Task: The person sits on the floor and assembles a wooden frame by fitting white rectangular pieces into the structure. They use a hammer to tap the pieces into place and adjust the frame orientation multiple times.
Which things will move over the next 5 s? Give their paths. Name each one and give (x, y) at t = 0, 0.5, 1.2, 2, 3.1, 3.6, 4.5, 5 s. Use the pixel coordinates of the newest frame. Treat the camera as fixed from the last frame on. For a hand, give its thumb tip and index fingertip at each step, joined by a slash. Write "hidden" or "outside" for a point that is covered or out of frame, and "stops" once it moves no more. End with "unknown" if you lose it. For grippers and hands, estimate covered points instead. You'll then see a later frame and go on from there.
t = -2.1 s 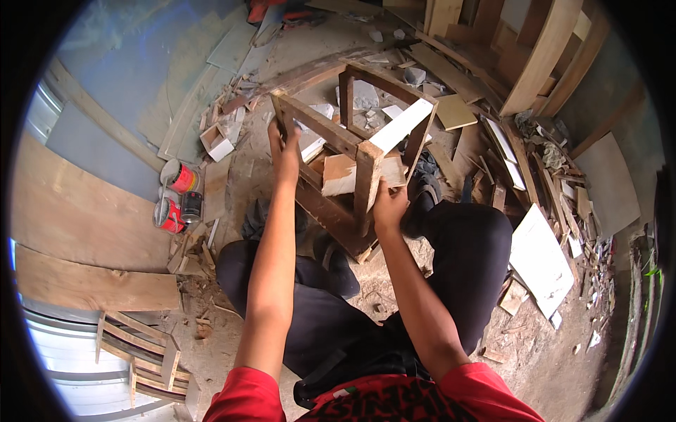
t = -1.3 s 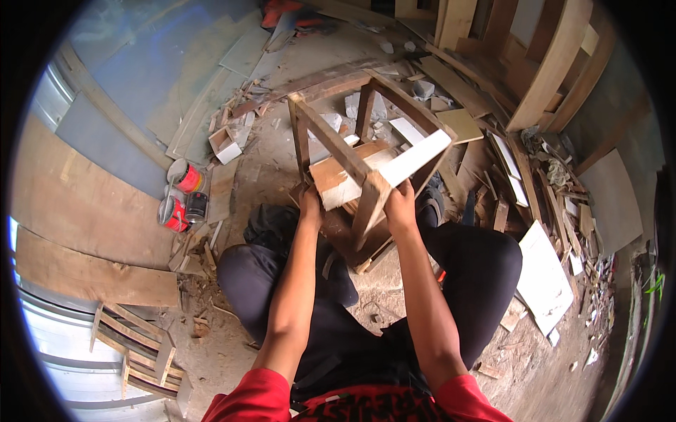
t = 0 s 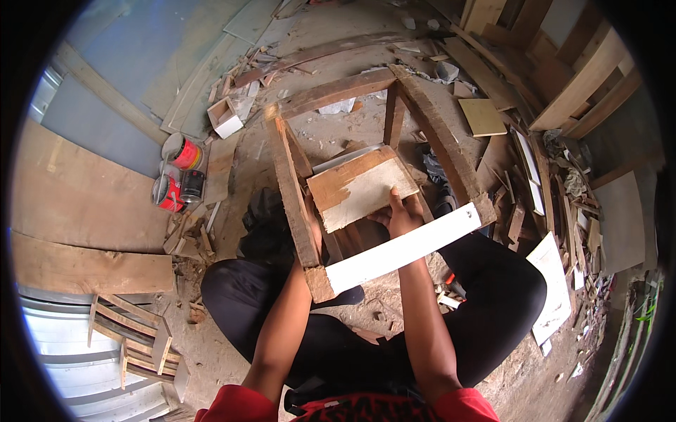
wooden frame with white slats: (375, 179) (373, 187) (375, 187) (369, 189) stops
left hand: (308, 189)/(322, 188) (319, 180)/(313, 183) (315, 185)/(312, 188) (320, 192)/(313, 191) (321, 196)/(316, 189) (322, 197)/(315, 189) (339, 190)/(337, 175) (372, 161)/(354, 152)
right hand: (395, 188)/(394, 183) (400, 191)/(398, 187) (393, 206)/(425, 198) (391, 196)/(416, 179) (412, 191)/(420, 182) (400, 196)/(414, 177) (392, 197)/(412, 176) (394, 189)/(411, 172)

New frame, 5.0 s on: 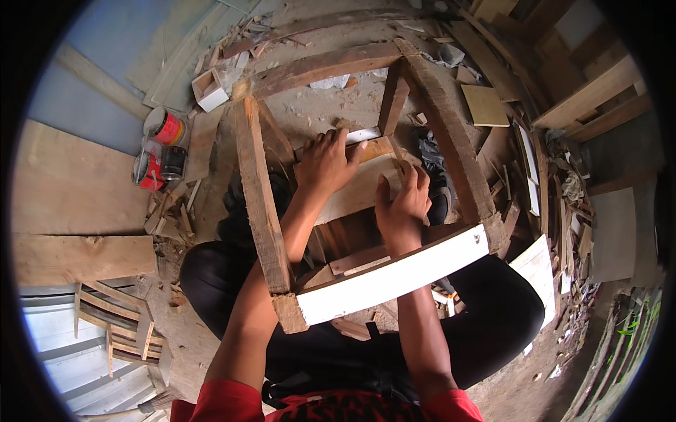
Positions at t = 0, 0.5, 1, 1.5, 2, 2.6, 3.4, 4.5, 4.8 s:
wooden frame with white slats: (361, 181) (370, 187) (369, 185) (369, 187) (365, 182) (360, 171) (361, 189) (356, 194) (338, 171)
left hand: (363, 146)/(344, 135) (374, 148)/(342, 136) (375, 149)/(341, 135) (376, 147)/(342, 137) (366, 143)/(344, 140) (367, 142)/(353, 127) (343, 217)/(334, 155) (346, 218)/(336, 156) (337, 209)/(331, 149)
right hand: (385, 180)/(405, 162) (392, 139)/(398, 140) (392, 139)/(394, 140) (390, 138)/(396, 139) (373, 201)/(391, 173) (365, 212)/(385, 180) (360, 214)/(387, 181) (381, 212)/(388, 192) (384, 277)/(392, 266)

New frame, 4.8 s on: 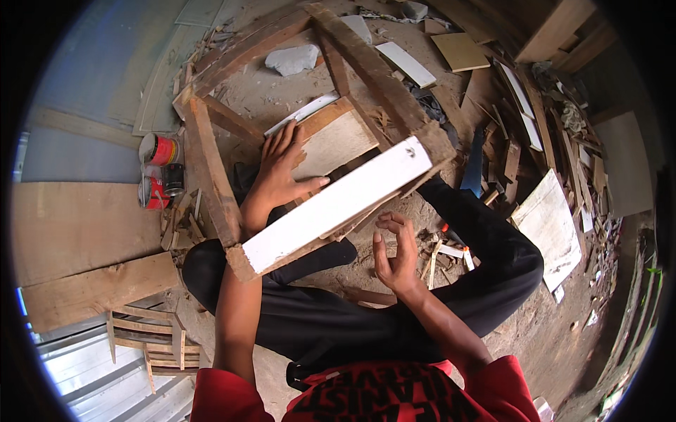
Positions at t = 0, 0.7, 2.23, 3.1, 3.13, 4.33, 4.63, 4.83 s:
wooden frame with white slats: (312, 142) (298, 150) (324, 144) (336, 118) (330, 114) (332, 113) (382, 108) (392, 104)
small plywood board with peeling white paint: (330, 142) (310, 139) (314, 152) (344, 128) (338, 124) (411, 245) (414, 252) (380, 254)
left hand: (320, 179)/(299, 125) (264, 156)/(273, 144) (211, 156)/(265, 145) (238, 176)/(252, 157) (244, 174)/(255, 157) (290, 169)/(277, 154) (320, 133)/(308, 133) (342, 114)/(327, 111)
right hand: (375, 234)/(380, 221) (387, 223)/(381, 217) (439, 126)/(409, 105) (354, 121)/(349, 100) (348, 126)/(345, 98) (446, 253)/(399, 227) (459, 254)/(390, 239) (428, 243)/(356, 241)

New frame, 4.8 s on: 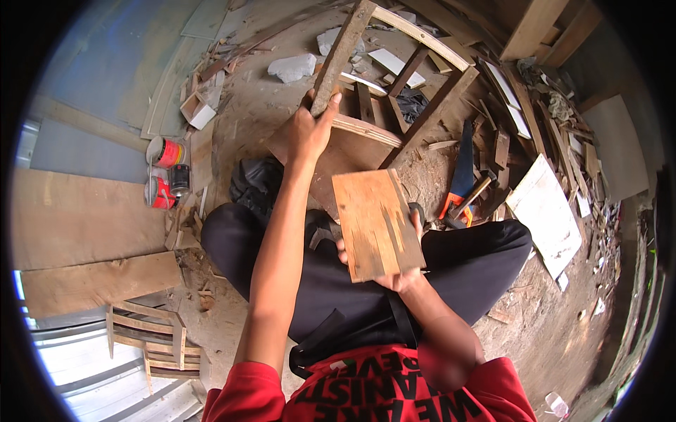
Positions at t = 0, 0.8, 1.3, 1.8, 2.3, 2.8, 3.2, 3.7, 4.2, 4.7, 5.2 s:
wooden frame with white slats: (380, 90) (361, 87) (349, 88) (326, 90) (303, 119) (309, 110) (296, 130) (293, 105) (314, 106) (304, 120) (304, 120)
small plywood board with peeling white paint: (377, 225) (364, 201) (457, 153) (437, 152) stops
left hand: (338, 98)/(325, 99) (313, 119)/(304, 124) (307, 114)/(296, 124) (279, 131)/(270, 126) (286, 169)/(276, 159) (286, 166)/(279, 155) (272, 166)/(268, 154) (262, 143)/(259, 133) (261, 151)/(267, 145) (306, 202)/(280, 170) (422, 206)/(420, 188)
right hand: (421, 208)/(354, 210) (410, 190)/(344, 189) (458, 169)/(460, 172) (449, 167)/(458, 165) (361, 197)/(387, 153) (360, 201)/(388, 154) (383, 144)/(402, 117) (377, 101)/(388, 67) (407, 118)/(415, 94) (459, 188)/(460, 185) (509, 197)/(499, 198)

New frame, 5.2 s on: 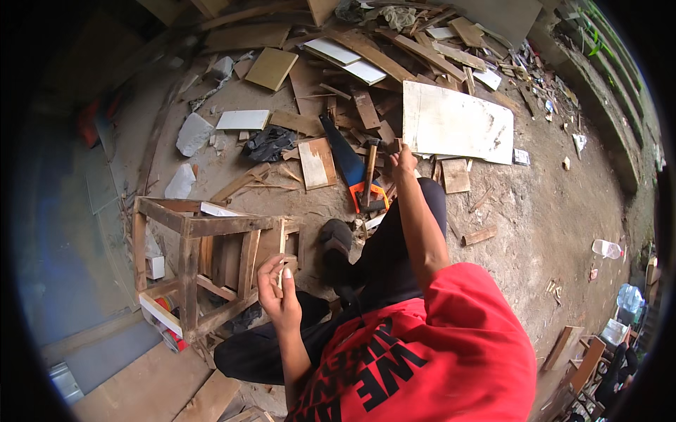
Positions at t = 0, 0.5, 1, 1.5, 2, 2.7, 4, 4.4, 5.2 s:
wooden frame with white slats: (201, 264) (201, 264) (201, 264) (193, 248) (187, 237) (215, 224) (205, 241) (204, 236) (211, 242)
large stained white board: (457, 122) (451, 121) (458, 120) (463, 93) (338, 95) (392, 89) (438, 106) stops
left hand: (284, 273)/(276, 259) (223, 324)/(215, 316) (192, 314)/(179, 308) (199, 211)/(205, 239) (114, 304)/(124, 295) (173, 301)/(179, 280) (209, 224)/(187, 220) (208, 223)/(186, 220) (210, 231)/(185, 224)
right hand: (400, 143)/(395, 148) (413, 132)/(404, 134) (426, 119)/(419, 124) (466, 167)/(471, 155) (448, 150)/(438, 143) (439, 124)/(429, 128) (386, 167)/(389, 164) (359, 186)/(377, 174) (358, 98)/(362, 82)

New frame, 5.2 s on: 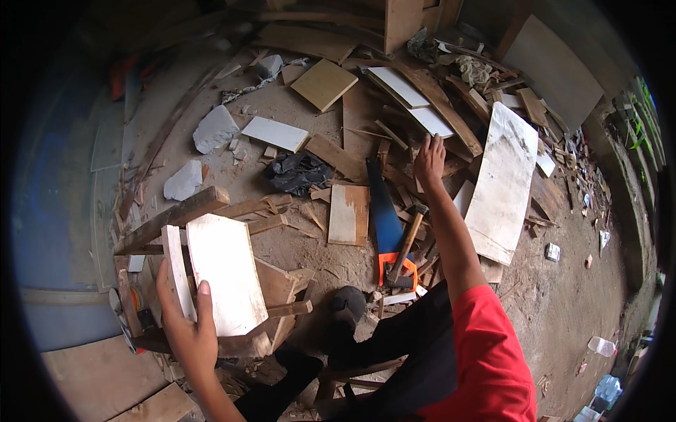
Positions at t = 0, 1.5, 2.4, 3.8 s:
wooden frame with white slats: (201, 276) (197, 288) (187, 303) (240, 260)
long white plank: (429, 120) (389, 195) (365, 222) (365, 222)
narrow wooden strip: hidden hidden (445, 229) (330, 195)
left hand: (200, 286)/(168, 260) (199, 275)/(175, 253) (213, 344)/(198, 334) (263, 314)/(241, 307)
right hand: (420, 151)/(430, 135) (417, 227)/(413, 231) (411, 245)/(414, 247) (302, 203)/(293, 190)

